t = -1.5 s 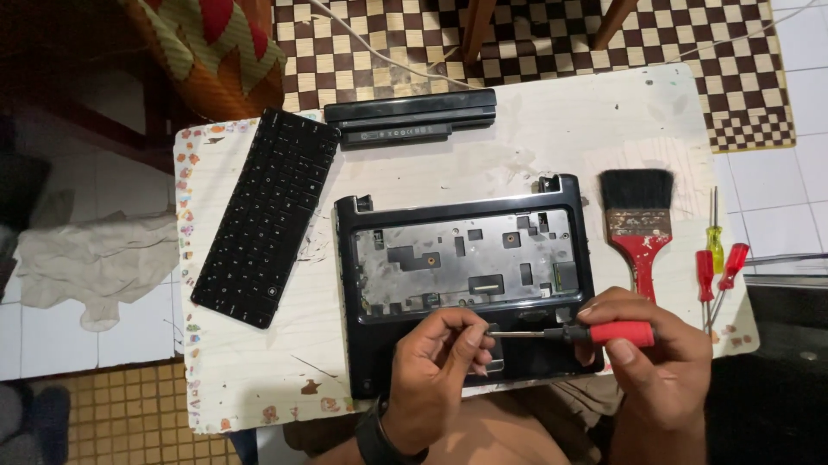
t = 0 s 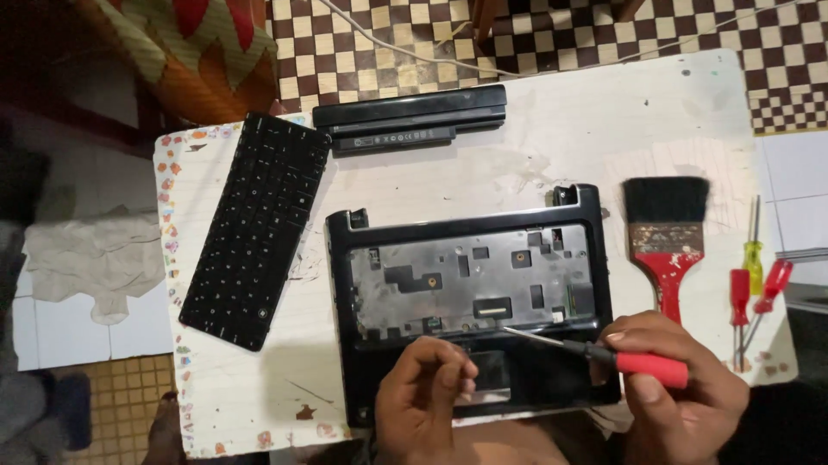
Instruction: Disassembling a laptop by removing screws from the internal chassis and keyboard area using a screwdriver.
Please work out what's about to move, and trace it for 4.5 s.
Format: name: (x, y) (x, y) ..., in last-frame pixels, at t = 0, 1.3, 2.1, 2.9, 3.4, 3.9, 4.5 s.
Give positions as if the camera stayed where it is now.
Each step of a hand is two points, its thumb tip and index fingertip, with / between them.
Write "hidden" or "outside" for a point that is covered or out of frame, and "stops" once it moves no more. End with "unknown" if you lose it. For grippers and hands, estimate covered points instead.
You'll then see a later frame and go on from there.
red and black handled screwdriver: (611, 358) (494, 247) (478, 246) (480, 247) (496, 247) (479, 244) (465, 254)
left hand: (451, 356)/(463, 366) (412, 297)/(420, 302) (410, 300)/(415, 299) (406, 304)/(415, 305) stops
right hand: (636, 371)/(619, 338) (480, 270)/(489, 241) (449, 253)/(491, 261) (502, 277)/(489, 249) (494, 270)/(498, 224) (486, 271)/(466, 222) (493, 268)/(447, 207)

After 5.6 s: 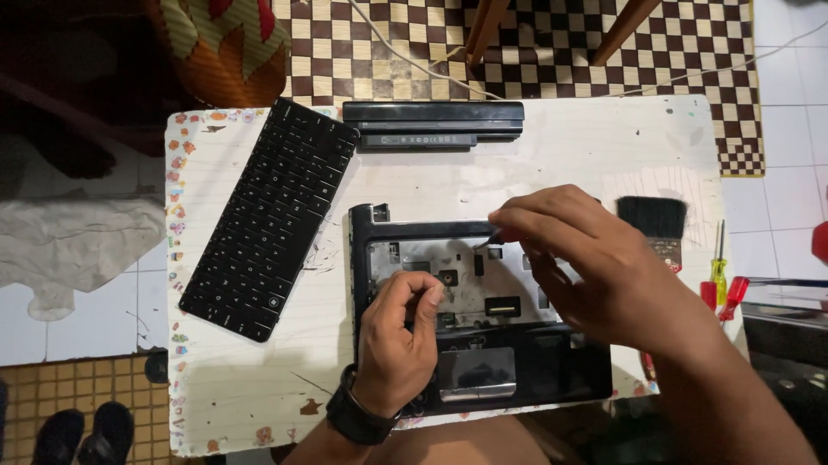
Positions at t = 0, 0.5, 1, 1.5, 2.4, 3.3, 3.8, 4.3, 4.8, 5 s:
right hand: (525, 248)/(495, 218) (512, 255)/(493, 207) (495, 273)/(513, 243) (471, 257)/(490, 208) (517, 250)/(513, 219) (500, 256)/(505, 224) (512, 257)/(516, 243) (492, 263)/(495, 246) (484, 257)/(500, 248) (480, 256)/(503, 245)

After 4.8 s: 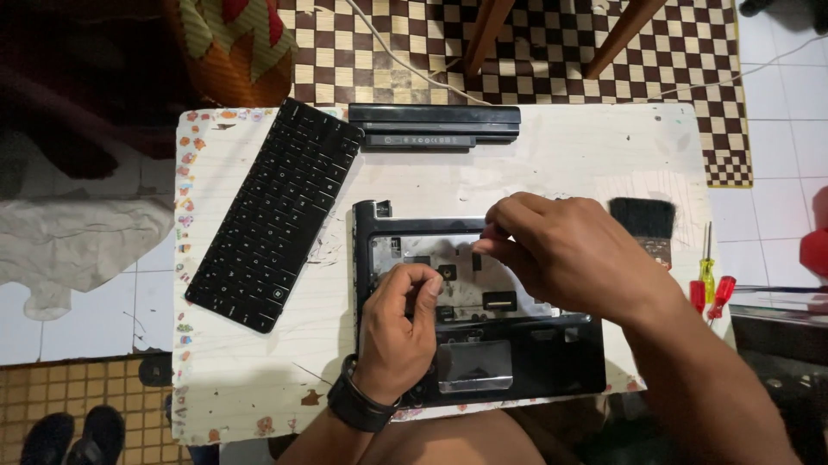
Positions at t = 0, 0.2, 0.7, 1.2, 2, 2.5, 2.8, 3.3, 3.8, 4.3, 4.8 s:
red and black handled screwdriver: (492, 232) (493, 233) (498, 237) (550, 257) (616, 382) (599, 414) (593, 414) (579, 412) (557, 409) stops
left hand: (433, 282)/(436, 283) (434, 283)/(436, 284) (434, 284)/(435, 282) (432, 283)/(435, 282) (449, 312)/(455, 310) (482, 345)/(485, 354) (483, 350)/(487, 364) (476, 346)/(481, 359) (465, 353)/(470, 361) (467, 363)/(471, 369) (483, 380)/(479, 357)
right hand: (484, 248)/(499, 240) (480, 246)/(502, 237) (483, 250)/(509, 244) (549, 281)/(545, 247) (645, 405)/(627, 373) (630, 432)/(609, 397) (618, 433)/(605, 398) (603, 434)/(593, 400) (573, 428)/(571, 397) (579, 432)/(563, 391) (585, 427)/(564, 392)

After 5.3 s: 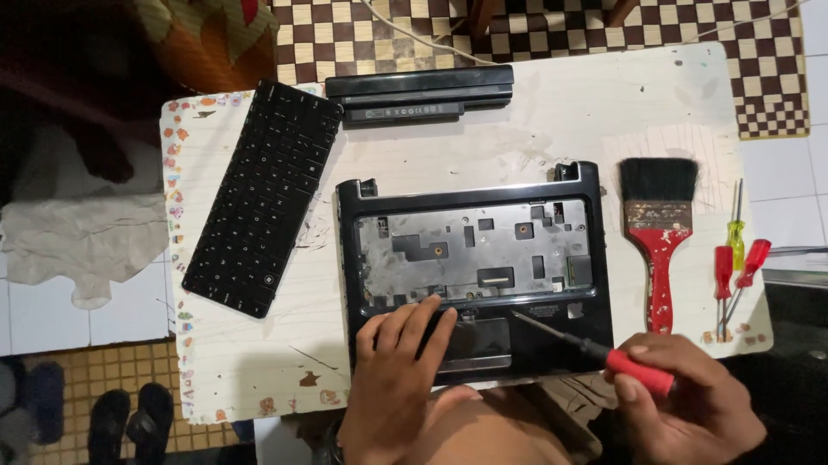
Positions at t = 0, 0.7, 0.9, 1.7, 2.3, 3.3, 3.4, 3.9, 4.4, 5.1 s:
red and black handled screwdriver: (600, 353) (544, 313) (544, 311) (661, 328) (628, 360) (610, 381) (611, 381) (581, 327) (535, 308) (515, 308)
left hand: (478, 395)/(450, 314) (477, 393)/(452, 313) (482, 390)/(455, 314) (487, 375)/(462, 314) (532, 360)/(525, 346) (512, 369)/(515, 373) (512, 371)/(520, 372) (496, 370)/(475, 316) stops
right hand: (622, 369)/(643, 349) (551, 329)/(566, 300) (550, 327)/(566, 299) (697, 337)/(701, 314) (674, 367)/(659, 343) (642, 404)/(636, 369) (647, 407)/(638, 369) (591, 349)/(606, 316) (533, 326)/(540, 300) (504, 327)/(519, 302)

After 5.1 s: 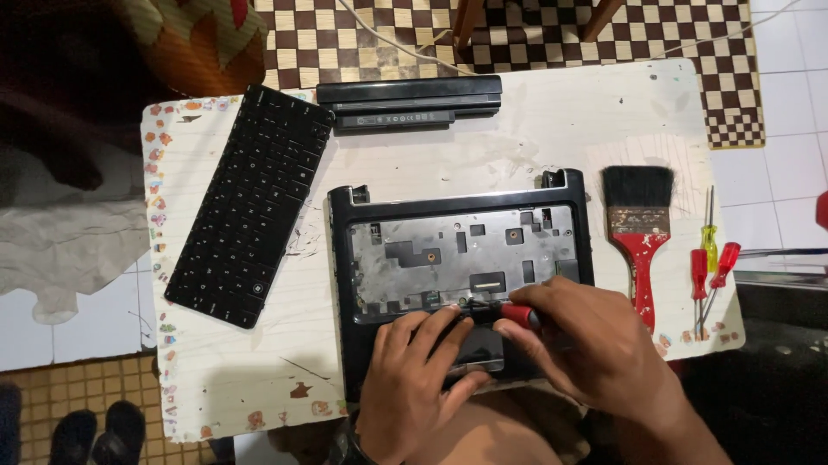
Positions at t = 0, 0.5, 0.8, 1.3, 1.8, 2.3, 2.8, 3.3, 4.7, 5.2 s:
red and black handled screwdriver: (510, 311) (506, 316) (509, 312) (505, 312) (501, 305) (497, 307) (504, 309) (501, 305) (494, 313) (488, 315)
left hand: (485, 369)/(468, 321) (498, 330)/(467, 298) (470, 319)/(486, 309) (495, 320)/(494, 301) (509, 338)/(506, 278) (493, 314)/(490, 297) (507, 339)/(504, 279) (501, 335)/(504, 273) (482, 319)/(495, 273) (469, 312)/(481, 297)
right hand: (500, 331)/(514, 305) (483, 318)/(545, 333) (486, 348)/(550, 332) (471, 334)/(535, 320) (481, 338)/(545, 315) (483, 314)/(520, 312) (476, 330)/(527, 315) (469, 331)/(505, 292) (478, 357)/(488, 279) (497, 329)/(487, 307)

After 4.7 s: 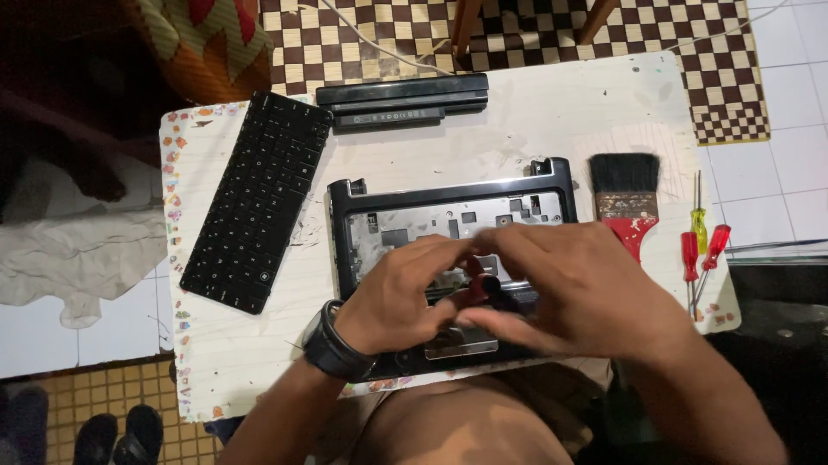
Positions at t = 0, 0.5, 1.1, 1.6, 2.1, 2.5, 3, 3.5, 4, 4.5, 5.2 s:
red and black handled screwdriver: (481, 287) (477, 291) (475, 293) (476, 283) (481, 284) (482, 285) (498, 286) (505, 296) (487, 297) stops
left hand: (473, 296)/(483, 251) (461, 291)/(471, 275) (468, 290)/(481, 280) (461, 283)/(478, 269) (460, 289)/(477, 274) (446, 288)/(470, 279) (463, 278)/(464, 288) (469, 282)/(466, 292) (462, 288)/(462, 290) (456, 279)/(457, 290) (462, 279)/(459, 289)
right hand: (464, 324)/(474, 253) (485, 301)/(475, 281) (476, 315)/(464, 275) (467, 295)/(479, 273) (481, 301)/(480, 275) (476, 302)/(480, 275) (507, 298)/(501, 279) (492, 319)/(552, 311) (487, 303)/(488, 286) (487, 300)/(495, 285) (480, 304)/(491, 289)

